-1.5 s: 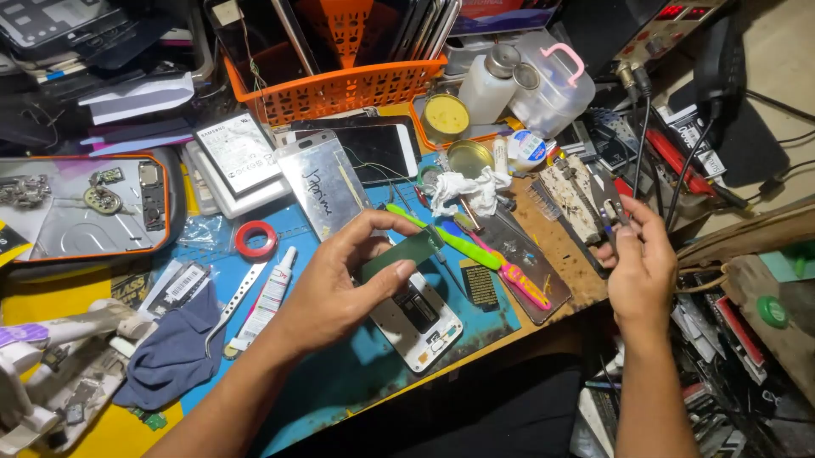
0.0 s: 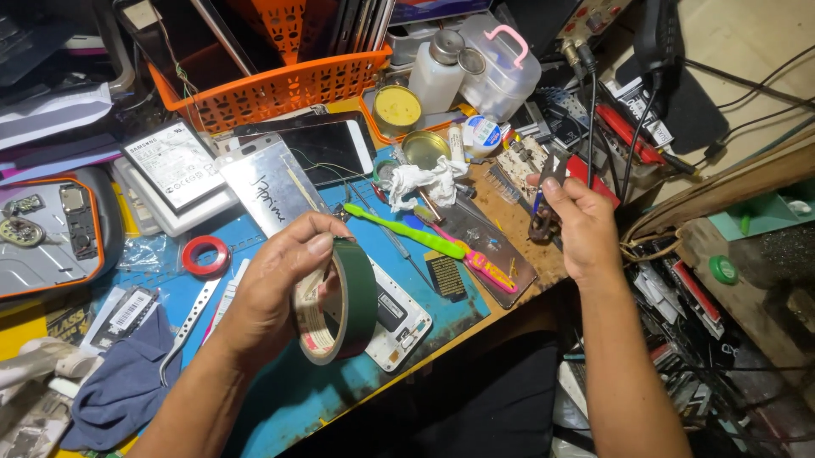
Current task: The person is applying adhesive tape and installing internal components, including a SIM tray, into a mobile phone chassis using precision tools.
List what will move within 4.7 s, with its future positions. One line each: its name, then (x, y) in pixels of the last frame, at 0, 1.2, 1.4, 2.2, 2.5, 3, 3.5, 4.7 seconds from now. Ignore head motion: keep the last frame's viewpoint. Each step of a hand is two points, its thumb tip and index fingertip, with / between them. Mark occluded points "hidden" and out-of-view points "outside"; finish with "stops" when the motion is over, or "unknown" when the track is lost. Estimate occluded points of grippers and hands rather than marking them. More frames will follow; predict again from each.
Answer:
green tape roll: (335, 300) (335, 403) (325, 384) (327, 400) (314, 380) (314, 376) (310, 371) (315, 368)
blue-handled thread snips: (546, 201) (430, 281) (403, 242) (421, 275) (393, 234) (387, 232) (379, 224) (376, 224)
green and pink toothbrushes: (436, 243) (436, 243) (436, 243) (436, 243) (436, 243) (436, 243) (436, 243) (477, 255)
left hand: (329, 242)/(347, 246) (392, 298)/(392, 332) (374, 282)/(369, 319) (385, 310)/(378, 340) (362, 279)/(352, 317) (359, 276)/(356, 310) (352, 269)/(350, 305) (352, 271)/(351, 304)
right hand: (546, 183)/(535, 191) (425, 289)/(423, 270) (452, 355)/(438, 338) (433, 321)/(434, 257) (470, 341)/(460, 328) (428, 394)/(469, 408) (459, 349)/(457, 330) (488, 269)/(482, 252)

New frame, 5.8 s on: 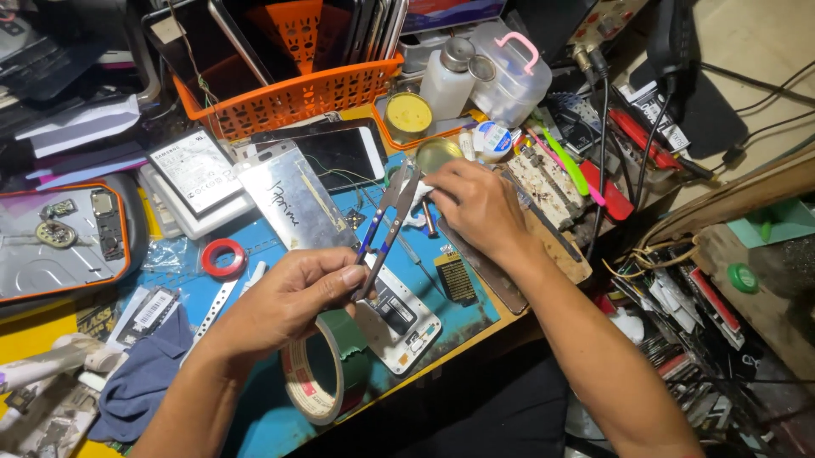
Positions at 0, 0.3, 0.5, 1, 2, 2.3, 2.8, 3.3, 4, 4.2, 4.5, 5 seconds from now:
green tape roll: (323, 366) (321, 368) (325, 370) (338, 383) (353, 359) (347, 350) (352, 351) (356, 357) (360, 359) (359, 360) (361, 361) (353, 368)
blue-handled thread snips: (386, 225) (386, 225) (391, 226) (416, 254) (451, 301) (444, 276) (430, 302) (416, 302) (418, 303) (418, 303) (422, 306) (467, 291)
crumpled white tissue: (424, 192) (484, 166) (582, 152) (576, 186) stops
left hand: (365, 270)/(361, 304) (362, 271)/(361, 303) (368, 276)/(366, 308) (386, 286)/(382, 315) (384, 299)/(394, 315) (371, 279)/(366, 307) (374, 280)/(378, 306) (380, 288)/(370, 313) (381, 289)/(387, 307) (380, 291)/(397, 306) (381, 292)/(402, 307) (384, 298)/(396, 316)
right hand: (433, 191)/(426, 184) (513, 171)/(493, 148) (610, 151)/(590, 138) (435, 254)/(429, 193) (402, 290)/(398, 294) (437, 286)/(414, 254) (412, 318)/(400, 270) (406, 321)/(398, 266) (408, 319)/(395, 278) (408, 320)/(394, 282) (411, 319)/(398, 283) (420, 323)/(417, 277)

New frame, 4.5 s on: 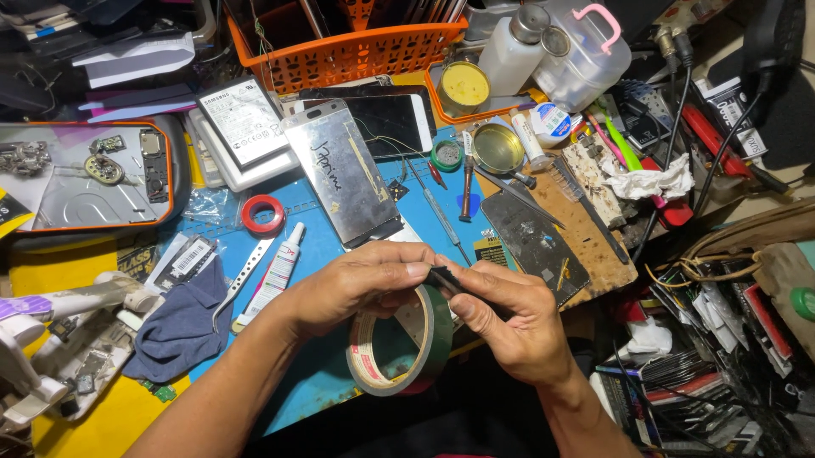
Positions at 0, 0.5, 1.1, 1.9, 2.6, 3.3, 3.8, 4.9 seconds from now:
green tape roll: (399, 338) (387, 345) (466, 236) (412, 238) (428, 217) (425, 223) (434, 213) (426, 218)
blue-handled thread snips: (467, 290) (518, 280) (561, 269) (503, 267) (537, 242) (527, 238) (521, 242) (462, 306)
left hand: (427, 271)/(444, 289) (428, 277)/(437, 297) (407, 269)/(444, 218) (423, 250)/(422, 191) (430, 267)/(394, 154) (428, 248)/(423, 233) (439, 265)/(440, 263) (438, 256)/(435, 261)
right hand: (455, 302)/(444, 263) (465, 308)/(464, 260) (485, 285)/(499, 259) (449, 287)/(454, 272) (476, 260)/(487, 250) (468, 253)/(477, 245) (466, 255)/(478, 247) (466, 292)/(452, 281)

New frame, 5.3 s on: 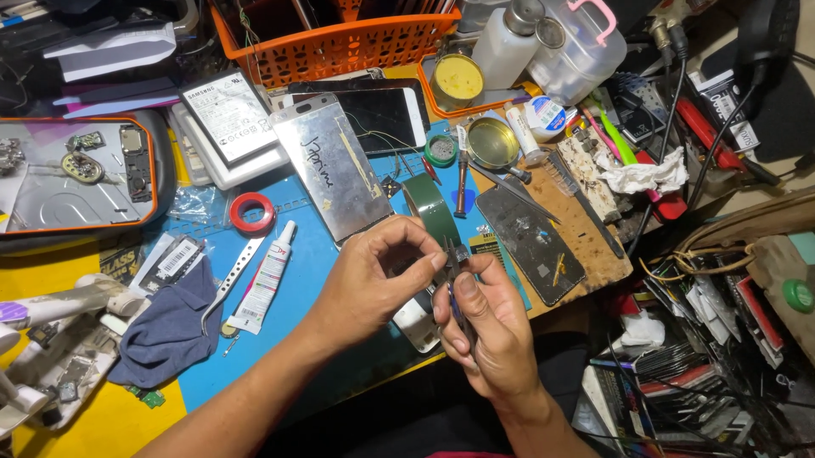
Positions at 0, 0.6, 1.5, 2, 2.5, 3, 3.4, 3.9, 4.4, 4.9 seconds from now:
green tape roll: (430, 214) (431, 219) (452, 226) outside hidden hidden hidden hidden hidden hidden
blue-handled thread snips: (458, 298) (459, 297) (500, 247) outside outside outside outside (552, 286) (512, 291) (526, 264)
small piece of dark green tape: hidden hidden (435, 280) (427, 240) hidden hidden hidden (481, 227) (468, 253) (473, 260)
left hand: (442, 256)/(436, 262) (442, 257)/(436, 264) (447, 289)/(449, 285) (420, 240)/(418, 240) (412, 218)/(412, 219) (424, 188)/(423, 184) unknown
right hand: (461, 279)/(463, 273) (459, 281)/(464, 278) (462, 256)/(464, 243) (795, 161)/outside unknown

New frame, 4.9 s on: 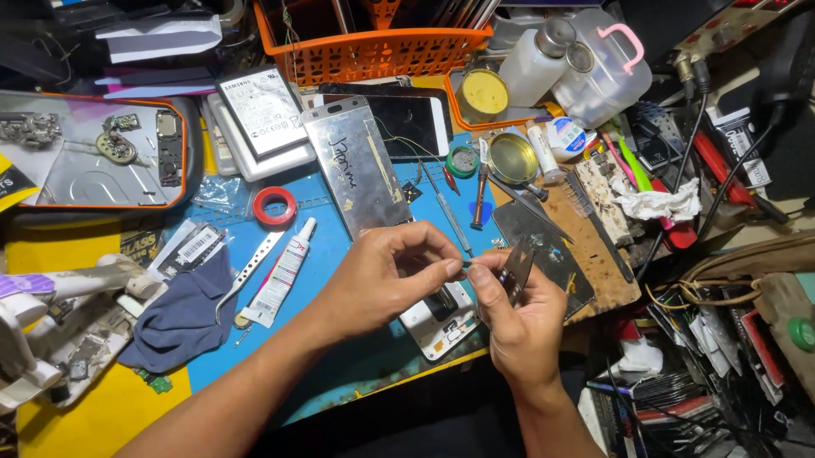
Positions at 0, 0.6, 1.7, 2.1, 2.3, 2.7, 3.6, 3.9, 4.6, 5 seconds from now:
blue-handled thread snips: (516, 272) (519, 281) (544, 271) (523, 268) (495, 263) (482, 291) (485, 298) (524, 292) (503, 322) (510, 278)
small piece of dark green tape: (465, 265) (463, 270) (475, 258) (463, 257) (457, 257) (459, 279) (466, 285) (467, 281) (465, 287) (464, 270)
left hand: (461, 267)/(461, 270) (457, 266)/(456, 277) (455, 260)/(463, 250) (457, 262)/(457, 262) (456, 261)/(454, 262) (463, 285)/(463, 286) (467, 293)/(467, 296) (466, 289)/(464, 291) (463, 288)/(457, 306) (462, 280)/(462, 282)
right hand: (477, 270)/(475, 270) (474, 277)/(477, 264) (490, 264)/(490, 259) (476, 267)/(474, 257) (482, 282)/(483, 232) (477, 305)/(470, 264) (476, 310)/(470, 273) (506, 298)/(504, 257) (472, 302)/(473, 284) (472, 273)/(469, 270)

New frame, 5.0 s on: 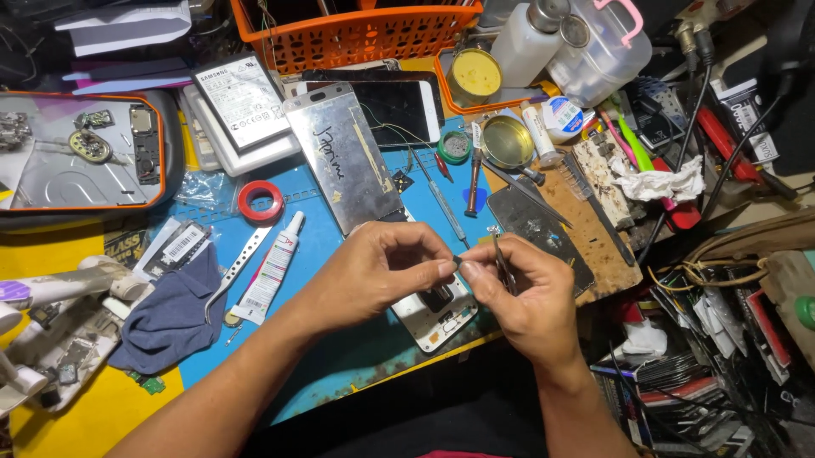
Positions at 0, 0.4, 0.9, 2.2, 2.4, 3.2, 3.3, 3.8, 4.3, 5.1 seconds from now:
blue-handled thread snips: (504, 267) (479, 242) (450, 249) (441, 240) (440, 238) (441, 238) (442, 239) (441, 243) (487, 256) (488, 285)
small piece of dark green tape: (457, 261) (442, 245) (431, 228) (429, 228) (430, 227) (432, 231) (433, 231) (430, 227) (436, 231) (442, 259)
left hand: (455, 271)/(455, 273) (439, 255)/(442, 251) (433, 238)/(433, 229) (432, 237)/(433, 232) (432, 237)/(433, 232) (434, 238)/(435, 235) (436, 241)/(437, 237) (434, 236)/(435, 231) (437, 240)/(441, 237) (441, 266)/(442, 269)
right hand: (465, 263)/(463, 260) (450, 252)/(449, 240) (449, 264)/(445, 224) (448, 256)/(444, 214) (450, 256)/(446, 216) (447, 261)/(445, 217) (447, 259)/(444, 216) (445, 264)/(443, 220) (447, 269)/(453, 220) (450, 257)/(445, 255)

